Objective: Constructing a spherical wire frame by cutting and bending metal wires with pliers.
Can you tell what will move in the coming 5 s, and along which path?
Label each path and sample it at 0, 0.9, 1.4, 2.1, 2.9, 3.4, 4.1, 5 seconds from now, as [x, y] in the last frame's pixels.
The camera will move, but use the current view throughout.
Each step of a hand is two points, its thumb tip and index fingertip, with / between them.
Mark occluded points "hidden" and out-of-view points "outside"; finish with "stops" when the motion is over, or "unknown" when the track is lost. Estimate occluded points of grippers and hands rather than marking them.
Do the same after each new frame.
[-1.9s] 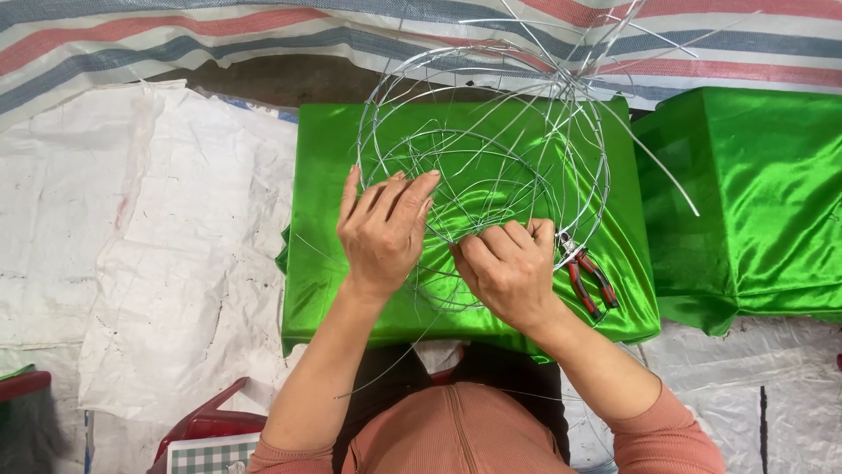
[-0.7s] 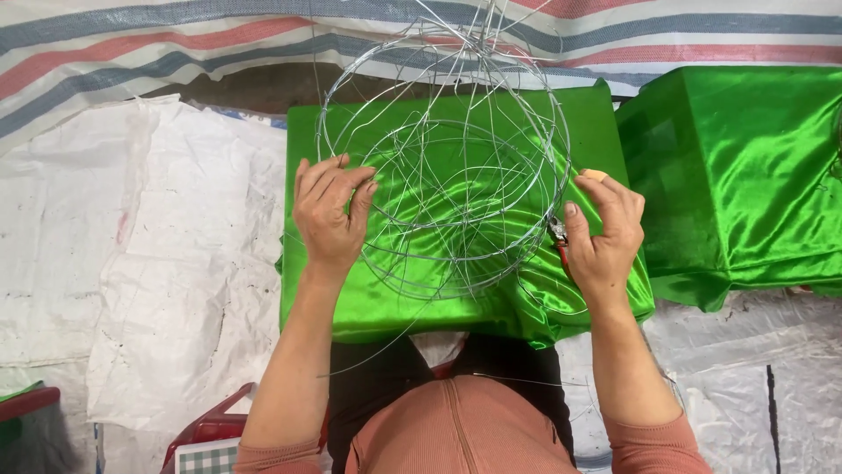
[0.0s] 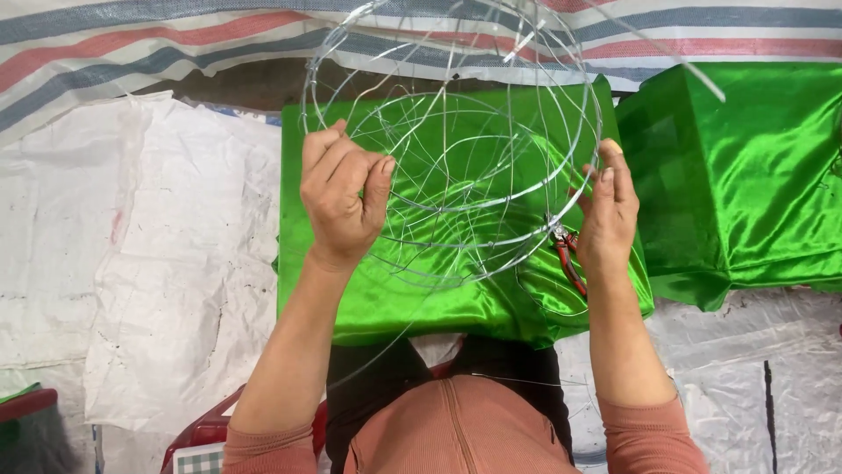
spherical wire frame: [451, 129] [408, 132] [413, 130] [422, 135] [424, 138] [425, 139] [428, 141] [421, 139]
left hand: [390, 160]/[387, 172] [391, 168]/[387, 167] [351, 170]/[365, 152] [324, 303]/[296, 292] [368, 253]/[356, 232] [370, 253]/[358, 234] [402, 275]/[399, 257] [341, 303]/[281, 294]
right hand: [609, 174]/[605, 149] [470, 269]/[462, 258] [478, 281]/[469, 272] [459, 279]/[448, 273] [421, 314]/[416, 289] [408, 284]/[413, 259] [412, 274]/[412, 271] [415, 297]/[415, 263]

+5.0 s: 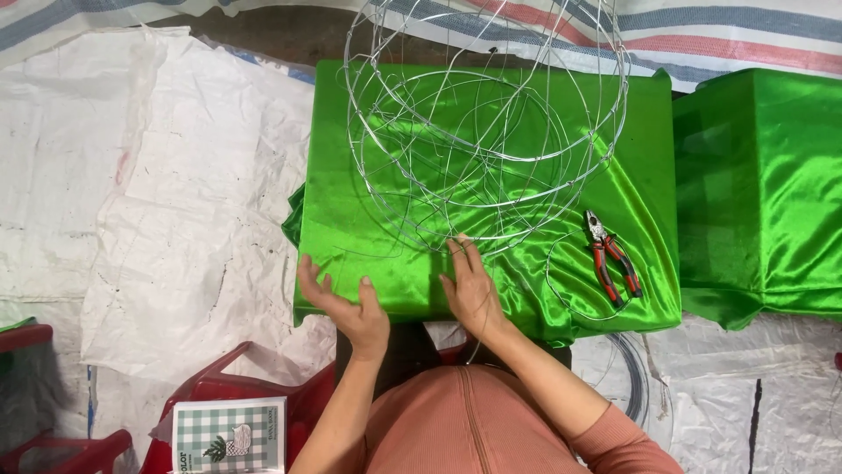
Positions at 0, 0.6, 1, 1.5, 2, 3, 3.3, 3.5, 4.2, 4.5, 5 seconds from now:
left hand: [366, 278]/[307, 263] [430, 284]/[441, 273] [442, 290]/[452, 282] [437, 287]/[448, 278] [426, 271]/[439, 261] [421, 179]/[429, 173] [414, 171]/[419, 173] [405, 174]/[414, 175] [489, 151]/[488, 148] [484, 152]/[482, 141] [484, 152]/[482, 138]
right hand: [440, 280]/[445, 245] [468, 321]/[464, 312] [478, 319]/[483, 294] [495, 312]/[488, 293] [525, 251]/[523, 238] [474, 198]/[458, 192] [476, 201]/[451, 192] [473, 197]/[457, 195] [510, 151]/[515, 160] [595, 192]/[606, 185] [594, 269]/[606, 264]

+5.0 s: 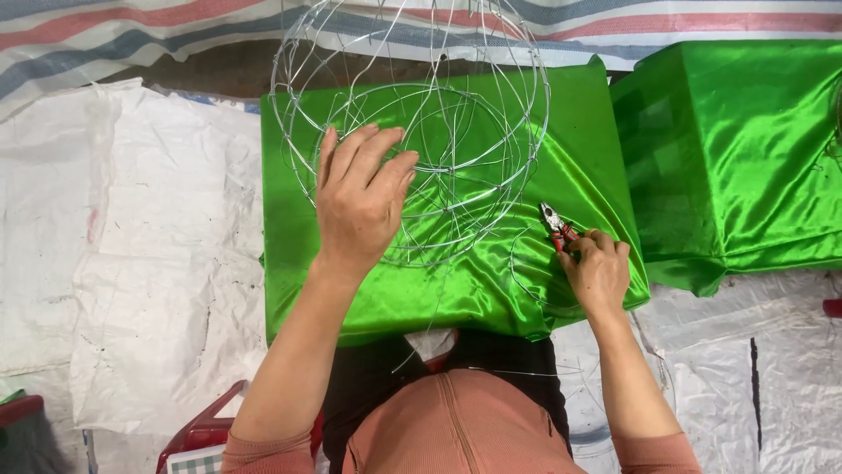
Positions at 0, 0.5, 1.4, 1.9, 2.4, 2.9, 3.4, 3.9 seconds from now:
red and black pliers: [562, 234] [602, 237] [487, 182] [485, 178] [513, 239] [488, 264] [518, 195] [491, 184]
left hand: [415, 166]/[411, 152] [412, 166]/[411, 152] [417, 154]/[416, 155] [421, 152]/[419, 153] [425, 155]/[423, 147] [466, 244]/[472, 214] [425, 172]/[415, 144] [423, 148]/[423, 156]
right hand: [563, 257]/[574, 250] [611, 242]/[600, 244] [525, 185]/[529, 194] [527, 167]/[541, 198] [498, 289]/[487, 263] [483, 314]/[461, 274] [545, 198]/[544, 194] [533, 179]/[533, 190]

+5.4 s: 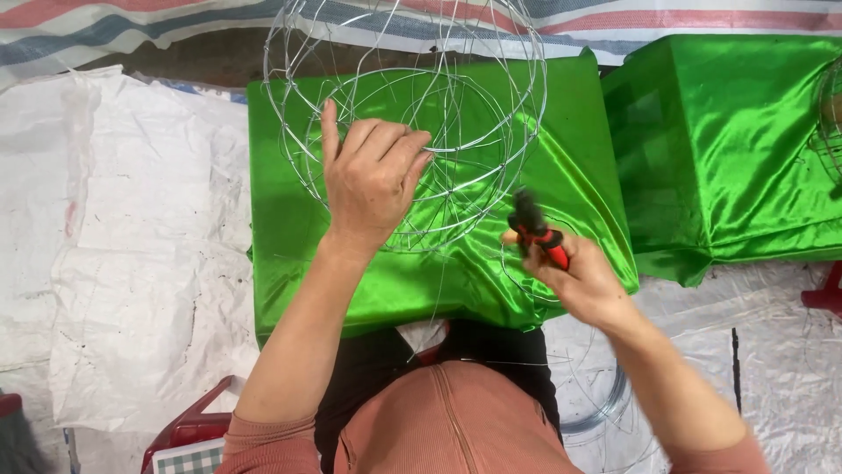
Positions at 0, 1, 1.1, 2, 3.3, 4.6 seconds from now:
spherical wire frame: [405, 108] [406, 107] [406, 107] [414, 104] [409, 114] [402, 140]
red and black pliers: [539, 234] [556, 245] [563, 248] [535, 260] [561, 238] [548, 281]
left hand: [434, 149]/[423, 135] [323, 206]/[305, 183] [333, 205]/[312, 182] [375, 184]/[388, 171] [260, 181]/[258, 159] [396, 240]/[388, 215]
right hand: [531, 264]/[531, 251] [536, 273]/[540, 262] [543, 274]/[546, 263] [514, 290]/[514, 278] [554, 263]/[568, 250] [525, 71]/[516, 76]

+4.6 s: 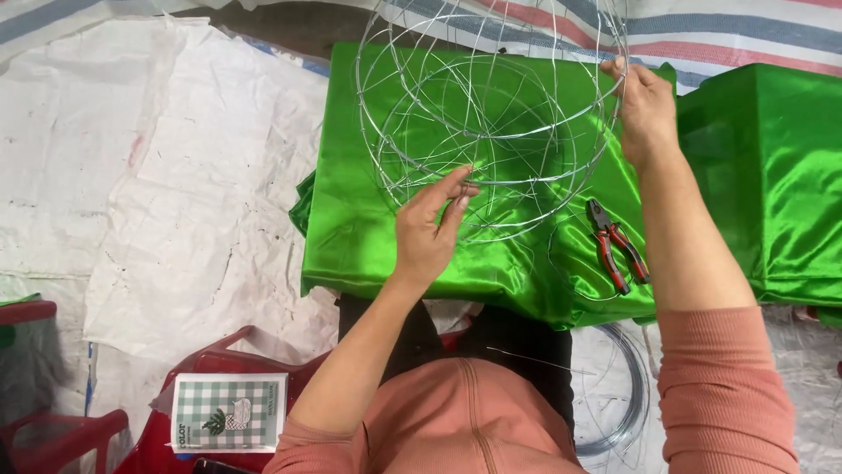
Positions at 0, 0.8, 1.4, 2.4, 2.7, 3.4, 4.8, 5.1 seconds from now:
spherical wire frame: [489, 103] [487, 111] [487, 111] [487, 111] [487, 111] [489, 108] [493, 74] [493, 74]
red and black pliers: [613, 244] [613, 244] [613, 244] [613, 244] [613, 244] [613, 244] [635, 271] [614, 213]
left hand: [463, 198]/[463, 170] [385, 237]/[377, 220] [344, 125]/[336, 101] [416, 167]/[376, 128] [507, 175]/[489, 147] [489, 165]/[487, 138] [454, 135]/[442, 106] [450, 146]/[448, 134]
right hand: [618, 60]/[605, 67] [674, 202]/[680, 183] [673, 181]/[676, 147] [610, 130]/[627, 104] [525, 170]/[544, 144] [535, 177]/[558, 136] [613, 313]/[613, 290] [613, 223]/[632, 212]

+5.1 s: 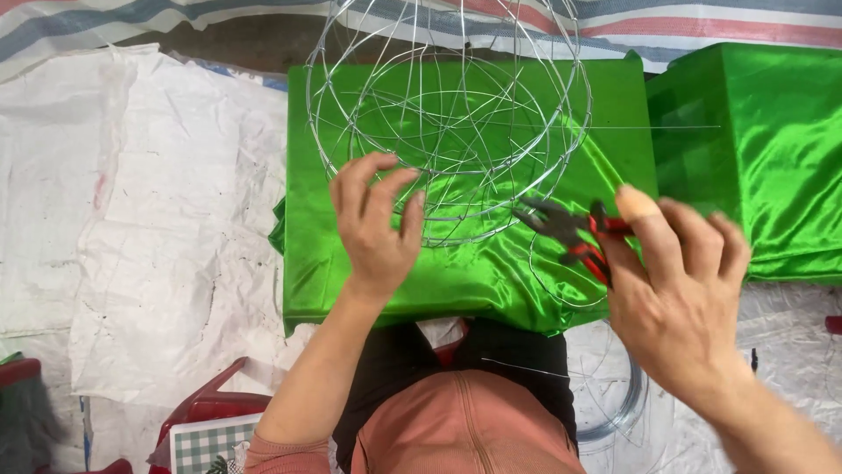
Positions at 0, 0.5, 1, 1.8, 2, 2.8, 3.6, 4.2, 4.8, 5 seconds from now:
red and black pliers: [589, 237] [512, 229] [467, 266] [463, 276] [457, 261] [453, 247] [466, 246] [522, 264] [585, 261] [604, 258]
left hand: [414, 186]/[410, 173] [394, 202]/[389, 186] [431, 174]/[438, 163] [424, 193]/[415, 158] [431, 181]/[433, 156] [435, 173]/[439, 180] [421, 167]/[436, 166] [441, 175]/[442, 156] [482, 186]/[456, 159] [464, 166]/[457, 148]
right hand: [590, 245]/[607, 232] [558, 241]/[545, 217] [474, 326]/[453, 264] [464, 335]/[450, 274] [454, 313]/[448, 254] [436, 291]/[433, 256] [445, 286]/[442, 248] [485, 313]/[481, 276] [543, 292]/[548, 267] [580, 290]/[591, 278]

